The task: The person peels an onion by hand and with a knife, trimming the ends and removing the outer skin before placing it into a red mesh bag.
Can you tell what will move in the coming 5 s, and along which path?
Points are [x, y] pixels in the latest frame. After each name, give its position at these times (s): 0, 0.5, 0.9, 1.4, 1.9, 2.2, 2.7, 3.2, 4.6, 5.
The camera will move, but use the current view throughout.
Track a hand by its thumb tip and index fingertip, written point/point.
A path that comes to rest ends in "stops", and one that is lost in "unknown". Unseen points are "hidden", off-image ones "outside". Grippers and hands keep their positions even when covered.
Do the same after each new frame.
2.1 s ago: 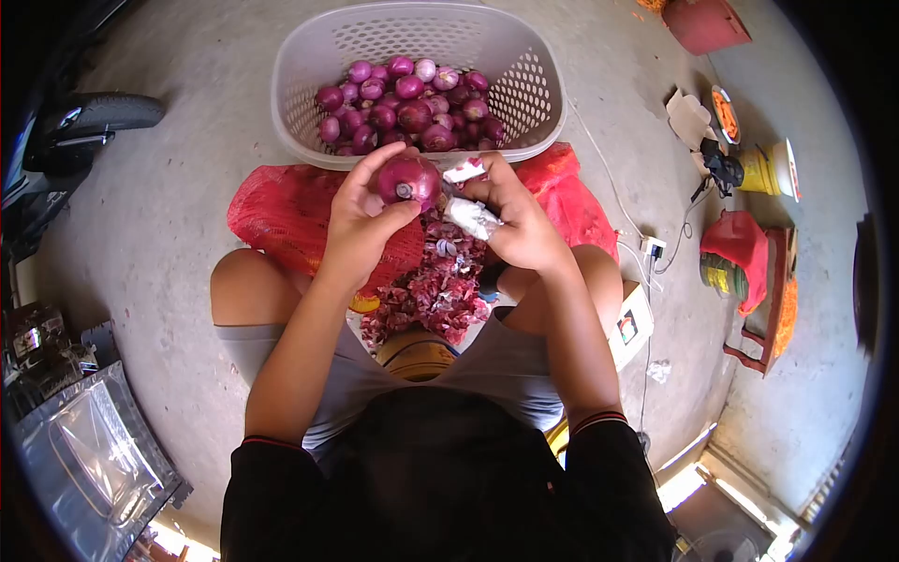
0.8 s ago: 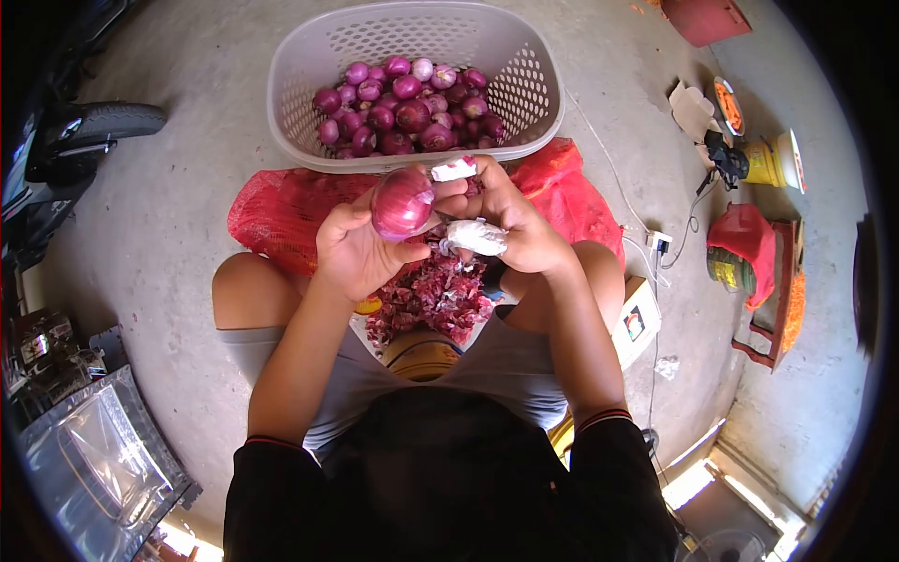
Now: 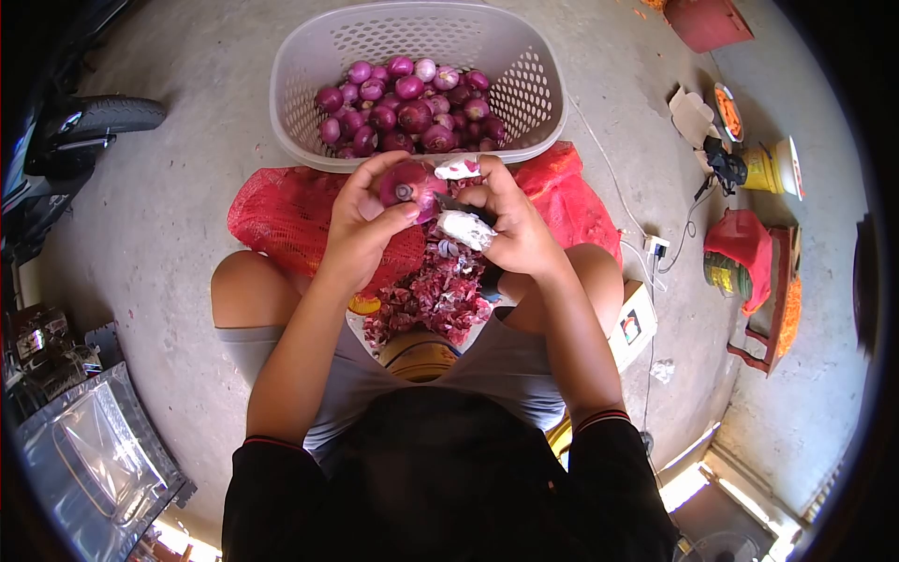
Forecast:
glossy purple onion: [410, 191] [402, 186] [396, 183] [395, 179] [401, 182] [398, 182] [407, 184] [402, 179] [405, 194] [398, 190]
blue-handled knife: [464, 208] [446, 190] hidden hidden hidden [468, 205] [461, 204] [455, 202] hidden [463, 209]
left hand: [417, 208]/[405, 154] [425, 211]/[386, 154] [425, 207]/[377, 156] [423, 204]/[378, 153] [418, 207]/[382, 151] [417, 205]/[385, 145] [416, 206]/[392, 146] [412, 202]/[387, 144] [393, 207]/[405, 148] [389, 207]/[398, 147]
right hand: [450, 227]/[452, 168] [439, 217]/[450, 166] [433, 200]/[441, 165] [431, 204]/[443, 162] [461, 185]/[469, 146] [446, 217]/[453, 151] [444, 206]/[446, 153] [431, 208]/[438, 152] [457, 197]/[449, 159] [440, 219]/[452, 147]

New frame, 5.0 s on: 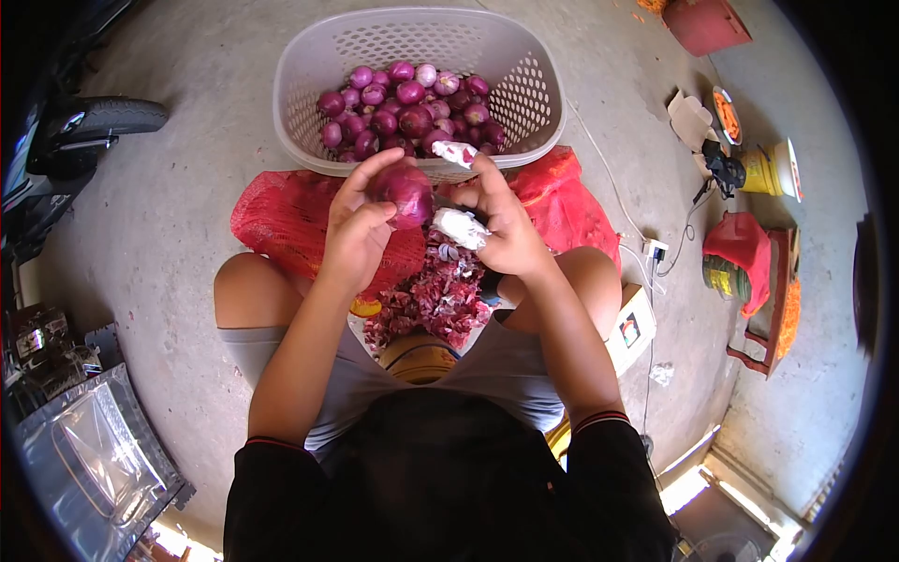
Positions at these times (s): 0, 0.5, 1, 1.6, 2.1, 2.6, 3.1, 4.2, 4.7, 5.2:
blue-handled knife: [464, 212] [458, 201] [456, 203] [452, 206] [456, 199] [455, 202] [459, 200] hidden [439, 212] [440, 205]
left hand: [392, 210]/[400, 151] [424, 217]/[404, 164] [422, 223]/[402, 166] [420, 220]/[402, 169] [423, 225]/[410, 177] [422, 224]/[409, 176] [425, 232]/[415, 185] [360, 186]/[370, 149] [393, 189]/[377, 158] [413, 202]/[378, 165]
right hand: [441, 222]/[453, 152] [445, 217]/[451, 167] [457, 202]/[463, 163] [442, 224]/[450, 169] [443, 217]/[453, 171] [444, 217]/[455, 166] [451, 219]/[450, 181] [452, 201]/[460, 164] [434, 234]/[444, 177] [444, 231]/[447, 173]

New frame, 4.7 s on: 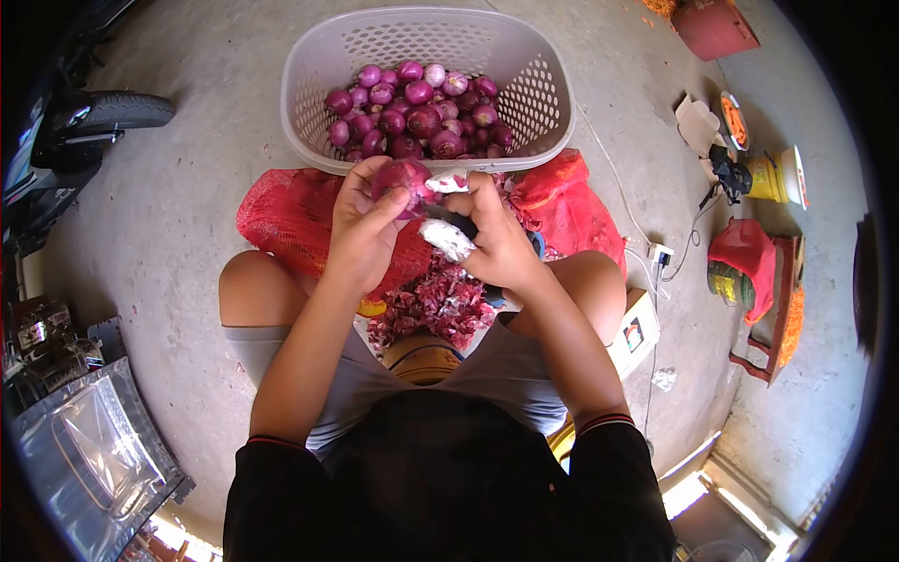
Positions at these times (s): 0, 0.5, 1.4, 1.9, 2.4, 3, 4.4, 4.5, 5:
glossy purple onion: [400, 187] [399, 191] [387, 191] [383, 205] [392, 210] [382, 198] [381, 186] [381, 184] [401, 148]
blue-handled knife: [447, 215] [448, 208] hidden hidden hidden hidden hidden hidden [479, 219]
left hand: [401, 191]/[386, 159] [422, 205]/[387, 166] [364, 191]/[374, 154] [363, 197]/[389, 163] [382, 214]/[394, 172] [364, 193]/[383, 160] [357, 171]/[372, 161] [358, 170]/[368, 159] [376, 192]/[384, 182]
right hand: [442, 236]/[453, 180] [451, 234]/[456, 176] [465, 208]/[467, 167] [475, 208]/[484, 159] [425, 233]/[427, 182] [468, 243]/[480, 204] [474, 241]/[477, 225] [474, 240]/[477, 224] [476, 234]/[473, 210]

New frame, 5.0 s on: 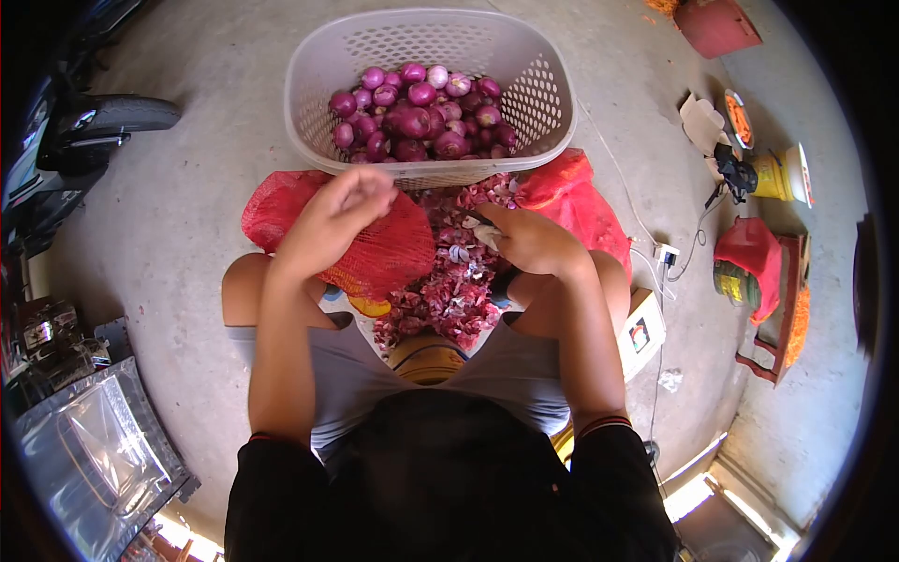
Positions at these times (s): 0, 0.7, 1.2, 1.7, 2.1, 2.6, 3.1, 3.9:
blue-handled knife: [480, 219] [471, 222] [417, 182] [439, 173] [428, 184] [426, 204] [418, 216] [513, 155]
red mesh bag with yellow band: [358, 246] [367, 211] [366, 209] [353, 198] [349, 224] [361, 219] [345, 221] [354, 252]
left hand: [377, 193]/[385, 184] [336, 229]/[354, 185] [347, 194]/[336, 191] [363, 260]/[357, 225] [336, 242]/[323, 271] [361, 278]/[366, 252] [386, 251]/[381, 228] [493, 351]/[514, 285]
right hand: [478, 234]/[475, 210] [467, 240]/[476, 219] [405, 216]/[428, 167] [419, 200]/[425, 172] [422, 199]/[437, 171] [430, 220]/[439, 199] [423, 233]/[433, 211] [504, 181]/[504, 161]

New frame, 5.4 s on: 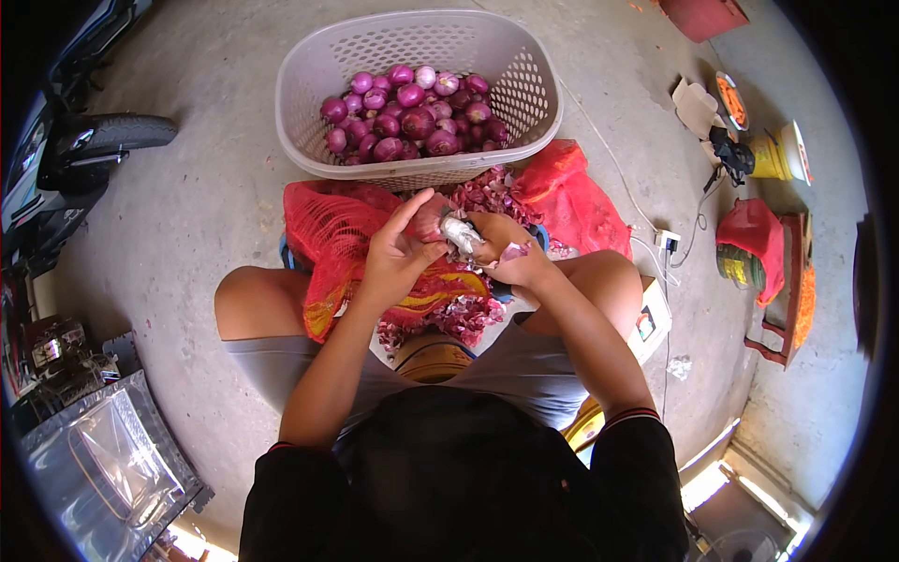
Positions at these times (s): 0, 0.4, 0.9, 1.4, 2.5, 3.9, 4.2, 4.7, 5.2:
blue-handled knife: [461, 218] [496, 207] [496, 193] [463, 207] [443, 188] [478, 194] [460, 200] [449, 207] [436, 206]
red onion with dry skin: [430, 221] [418, 204] [424, 207] [429, 210] [401, 198] [420, 199] [410, 196] [401, 189] [393, 188]
left hand: [446, 245]/[430, 189] [424, 213]/[405, 178] [404, 200]/[421, 191] [397, 201]/[436, 199] [399, 195]/[393, 168] [432, 216]/[410, 171] [428, 213]/[401, 168] [394, 194]/[388, 170] [369, 191]/[395, 176]
right hand: [456, 250]/[458, 232] [476, 217]/[478, 210] [482, 226]/[497, 190] [458, 231]/[477, 202] [444, 221]/[436, 212] [487, 211]/[488, 191] [481, 226]/[468, 202] [468, 233]/[464, 205] [457, 234]/[452, 203]

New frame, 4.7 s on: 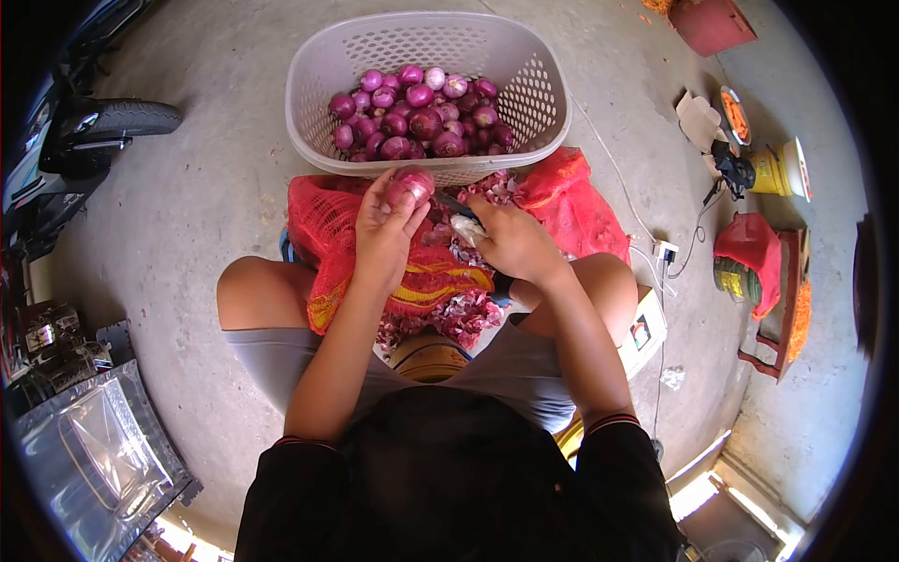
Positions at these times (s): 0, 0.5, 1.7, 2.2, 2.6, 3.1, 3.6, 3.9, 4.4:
blue-handled knife: [458, 208] [444, 207] [472, 200] [462, 212] [472, 198] [470, 206] [460, 184] [468, 195] [465, 203]
red onion with dry skin: [410, 188] [402, 187] [425, 205] [430, 202] [426, 204] [425, 204] [421, 200] [423, 203] [428, 205]
left hand: [404, 192]/[398, 169] [379, 188]/[405, 174] [445, 222]/[422, 170] [442, 221]/[422, 170] [442, 224]/[419, 169] [442, 225]/[421, 170] [436, 219]/[409, 166] [440, 222]/[415, 169] [440, 225]/[423, 169]
right hand: [476, 235]/[472, 207] [464, 235]/[460, 205] [479, 223]/[477, 204] [469, 231]/[468, 215] [464, 221]/[476, 200] [473, 226]/[469, 210] [486, 204]/[470, 176] [472, 223]/[470, 197] [469, 226]/[461, 213]

